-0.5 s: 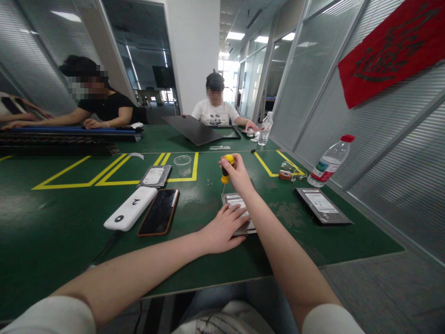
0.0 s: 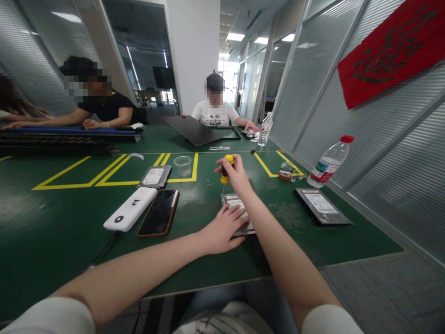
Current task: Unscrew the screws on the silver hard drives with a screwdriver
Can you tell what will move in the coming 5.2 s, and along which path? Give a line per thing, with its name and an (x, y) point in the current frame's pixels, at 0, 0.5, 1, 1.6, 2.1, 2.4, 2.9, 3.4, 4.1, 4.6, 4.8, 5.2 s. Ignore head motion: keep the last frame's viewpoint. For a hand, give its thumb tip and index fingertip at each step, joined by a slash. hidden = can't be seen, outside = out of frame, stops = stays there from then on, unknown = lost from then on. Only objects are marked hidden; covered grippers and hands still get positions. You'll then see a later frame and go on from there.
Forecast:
yellow and black screwdriver: (225, 173) (227, 172) (238, 169) (247, 170) (258, 180) stops
left hand: (243, 240)/(253, 218) (243, 240)/(253, 218) (244, 241)/(252, 217) (237, 227)/(238, 223) (207, 187)/(207, 185) (208, 184)/(208, 183) (207, 187)/(209, 189) (240, 195)/(240, 196) (239, 196)/(240, 198) stops
right hand: (222, 158)/(226, 161) (226, 156)/(230, 159) (249, 149)/(245, 156) (263, 146)/(254, 155) (262, 163)/(256, 168) (262, 164)/(256, 169) (260, 165)/(254, 170) (263, 164)/(257, 169) stops

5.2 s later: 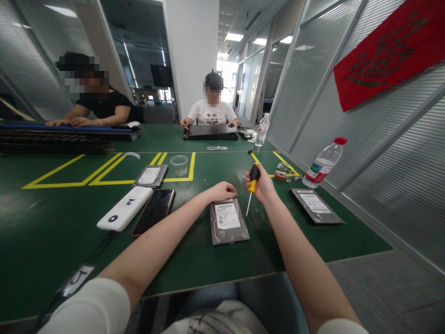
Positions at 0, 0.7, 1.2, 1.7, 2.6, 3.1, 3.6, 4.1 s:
yellow and black screwdriver: (254, 182) (256, 177) (252, 173) (250, 174) (249, 174) (249, 175) (250, 174) (253, 174)
right hand: (260, 162)/(252, 169) (265, 157)/(259, 164) (259, 160)/(258, 161) (254, 162)/(254, 163) (252, 162)/(251, 162) (252, 163)/(251, 162) (254, 162)/(253, 162) (257, 162)/(256, 161)

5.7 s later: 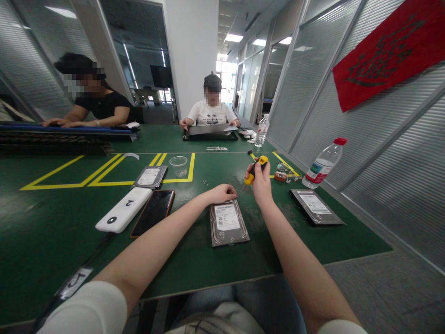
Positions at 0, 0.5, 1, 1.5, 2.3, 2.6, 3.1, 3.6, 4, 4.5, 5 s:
yellow and black screwdriver: (252, 174) (252, 176) (253, 175) (252, 175) (249, 176) (248, 176) (246, 175) (246, 175) (246, 175) (244, 176) (242, 177)
right hand: (257, 162)/(256, 162) (258, 163)/(256, 162) (257, 162)/(256, 162) (257, 163)/(256, 162) (254, 164)/(252, 165) (252, 165)/(251, 164) (254, 164)/(247, 163) (255, 165)/(248, 163) (255, 164)/(248, 164) (248, 165)/(246, 162) (240, 168)/(241, 164)

